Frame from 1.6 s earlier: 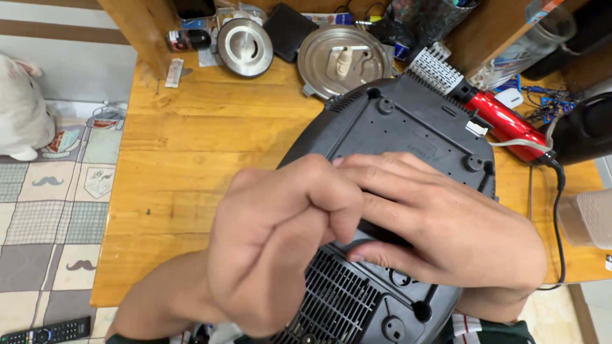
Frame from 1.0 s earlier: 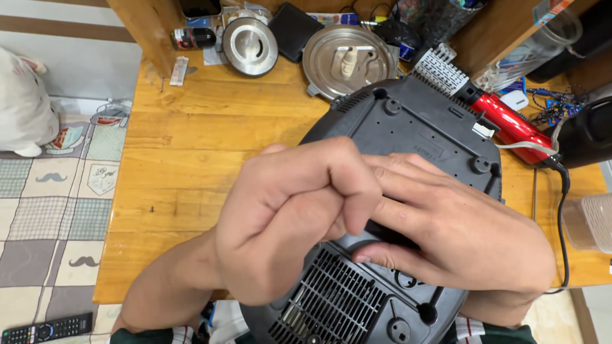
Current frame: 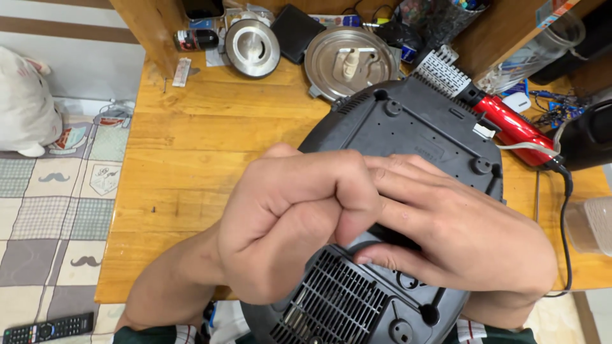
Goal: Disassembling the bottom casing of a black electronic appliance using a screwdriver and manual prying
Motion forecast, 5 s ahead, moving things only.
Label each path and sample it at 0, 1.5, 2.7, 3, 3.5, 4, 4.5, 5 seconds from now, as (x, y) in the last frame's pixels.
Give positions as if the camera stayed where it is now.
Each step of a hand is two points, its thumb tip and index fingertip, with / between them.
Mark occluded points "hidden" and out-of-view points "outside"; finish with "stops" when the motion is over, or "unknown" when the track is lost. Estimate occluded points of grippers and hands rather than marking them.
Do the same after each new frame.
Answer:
left hand: (342, 195)/(339, 237) (336, 235)/(367, 261) (336, 237)/(311, 273) (350, 221)/(340, 260) (349, 217)/(346, 260) (333, 221)/(321, 262) (326, 233)/(306, 266) (352, 250)/(366, 266)
right hand: (360, 262)/(352, 228) (362, 265)/(376, 231) (360, 259)/(334, 201) (362, 262)/(351, 219) (360, 259)/(356, 224) (358, 259)/(340, 213) (363, 261)/(335, 203) (366, 260)/(360, 234)

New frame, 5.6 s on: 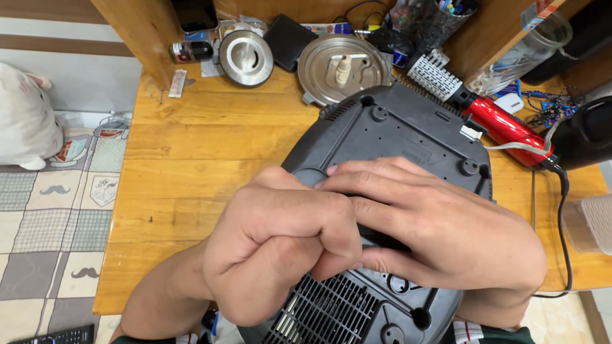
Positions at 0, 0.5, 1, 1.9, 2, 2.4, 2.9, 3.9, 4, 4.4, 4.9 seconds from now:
black plastic appliance: (379, 209) (374, 213) (370, 222) (359, 227) (358, 226) (348, 189) (349, 154) (353, 149) (352, 149) (353, 149) (356, 153)
black-handled screwdriver: hidden hidden (270, 269) (448, 92) (520, 72) (575, 140) (438, 191) (354, 190) (354, 190) (348, 197) (357, 202)
left hand: (329, 223)/(316, 275) (331, 227)/(340, 269) (202, 343)/outside outside outside (314, 335)/(355, 246) (249, 231)/(304, 174) (330, 239)/(310, 198) (330, 238)/(309, 198) (332, 240)/(317, 188) (355, 265)/(371, 140)
right hand: (351, 266)/(321, 199) (351, 267)/(346, 242) (349, 275)/(315, 214) (445, 82)/(451, 75) (468, 70)/(484, 65) (494, 156)/(475, 116) (390, 213)/(442, 134) (332, 216)/(339, 138) (332, 215)/(339, 139) (337, 223)/(348, 167) (343, 225)/(361, 181)

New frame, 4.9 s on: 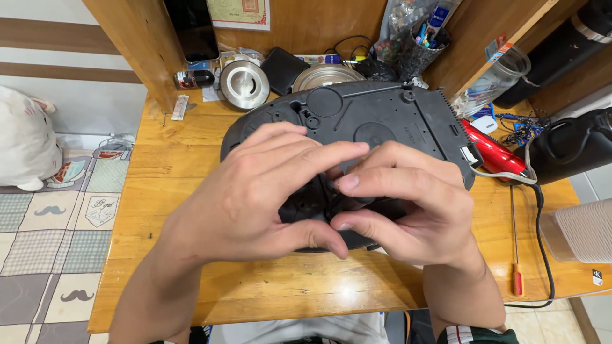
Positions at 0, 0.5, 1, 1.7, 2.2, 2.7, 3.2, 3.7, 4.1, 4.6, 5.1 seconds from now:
left hand: (348, 256)/(358, 148) (364, 232)/(380, 152) (359, 226)/(376, 155) (352, 222)/(370, 162) (348, 221)/(362, 175) (356, 226)/(336, 196) (352, 227)/(360, 182) (350, 224)/(362, 179) (354, 222)/(352, 187) (351, 221)/(341, 194) (350, 224)/(361, 184)
right hand: (337, 222)/(350, 183) (345, 215)/(345, 191) (350, 204)/(350, 182) (346, 213)/(351, 178) (345, 215)/(352, 174) (358, 201)/(343, 166) (346, 212)/(350, 173) (344, 213)/(342, 179) (338, 218)/(344, 181) (342, 216)/(344, 175) (347, 215)/(349, 181)

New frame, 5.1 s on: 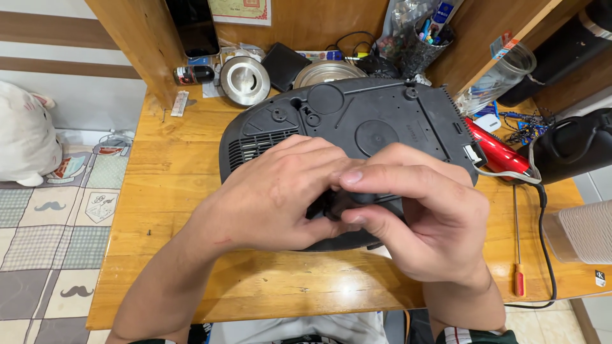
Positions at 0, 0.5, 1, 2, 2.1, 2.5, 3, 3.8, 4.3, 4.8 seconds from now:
left hand: (351, 222)/(362, 182) (358, 223)/(356, 182) (357, 228)/(362, 176) (363, 224)/(378, 130) (357, 215)/(378, 134) (367, 221)/(375, 134) (348, 215)/(379, 139) (347, 212)/(380, 137) (355, 216)/(375, 133) (337, 212)/(379, 141)
right hand: (347, 214)/(350, 179) (349, 200)/(351, 178) (355, 196)/(350, 163) (353, 208)/(358, 170) (359, 196)/(358, 171) (346, 208)/(361, 171) (339, 214)/(342, 178) (343, 213)/(357, 180) (331, 217)/(352, 173) (340, 213)/(355, 175)

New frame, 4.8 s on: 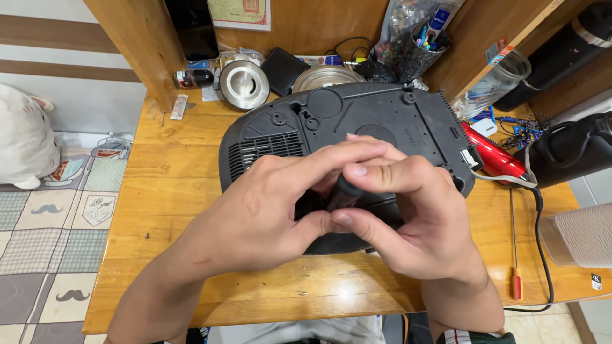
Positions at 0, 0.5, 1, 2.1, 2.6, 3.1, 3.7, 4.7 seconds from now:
black-handled screwdriver: (345, 194) (351, 197) (347, 195) (354, 197) (351, 200) (346, 203) (350, 203) (349, 209)
left hand: (338, 216)/(380, 146) (354, 218)/(374, 143) (341, 215)/(379, 143) (347, 248)/(380, 144) (342, 255)/(372, 149) stops
right hand: (341, 217)/(356, 179) (334, 221)/(364, 183) (339, 217)/(360, 182) (338, 218)/(370, 184) (336, 225)/(371, 187) (330, 226)/(360, 185) (337, 227)/(362, 190) (340, 230)/(351, 193)

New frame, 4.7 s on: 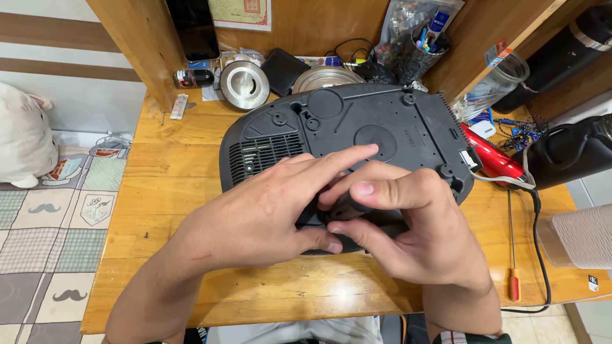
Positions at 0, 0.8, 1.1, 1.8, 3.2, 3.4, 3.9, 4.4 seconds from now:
left hand: (342, 253)/(372, 151) (341, 252)/(372, 152) (341, 250)/(374, 152) (339, 237)/(370, 151) (316, 262)/(369, 160) (320, 261)/(366, 159) (320, 262)/(349, 165) (320, 261)/(350, 162)
right hand: (339, 227)/(350, 190) (340, 227)/(357, 193) (344, 230)/(357, 193) (326, 230)/(345, 194) (346, 231)/(368, 189) (335, 228)/(362, 200) (327, 233)/(345, 189) (336, 229)/(354, 193)

